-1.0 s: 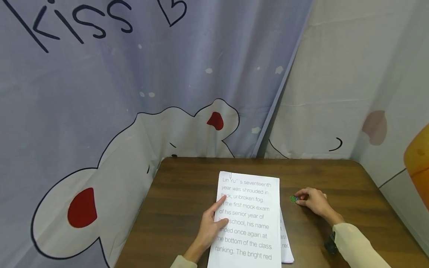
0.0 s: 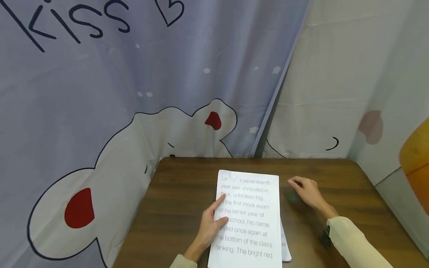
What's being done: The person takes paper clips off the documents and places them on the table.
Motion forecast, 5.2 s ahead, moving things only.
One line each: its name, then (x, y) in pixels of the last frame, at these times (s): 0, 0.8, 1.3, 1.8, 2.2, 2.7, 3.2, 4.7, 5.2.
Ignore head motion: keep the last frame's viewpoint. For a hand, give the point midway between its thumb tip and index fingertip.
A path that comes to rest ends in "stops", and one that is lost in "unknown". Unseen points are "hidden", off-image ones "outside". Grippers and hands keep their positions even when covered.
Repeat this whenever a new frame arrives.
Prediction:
stack of printed white pages: (246, 221) (253, 222) (256, 221) (260, 221) stops
purple paper clip: (230, 174) (235, 175) (239, 175) (242, 174) (244, 174) hidden hidden (247, 171) (248, 168)
left hand: (224, 206) (230, 206) (233, 206) (236, 205) (238, 204) stops
right hand: (285, 181) (270, 166) (259, 162) (251, 165) (244, 170) (239, 175) (239, 175) (244, 170) (246, 167)

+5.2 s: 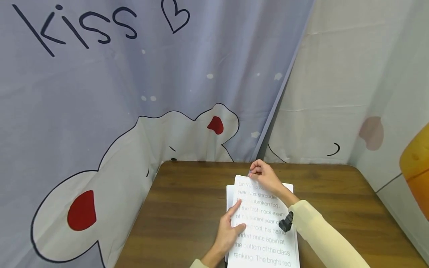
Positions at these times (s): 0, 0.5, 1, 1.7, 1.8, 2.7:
stack of printed white pages: (263, 226) (259, 223) (257, 222) (252, 221) (251, 220) (248, 219)
purple paper clip: (250, 172) (258, 169) (274, 171) (291, 178) (293, 179) (302, 197)
left hand: (241, 211) (237, 208) (234, 206) (229, 204) (228, 204) (225, 203)
right hand: (248, 171) (254, 169) (270, 168) (286, 176) (289, 178) (297, 197)

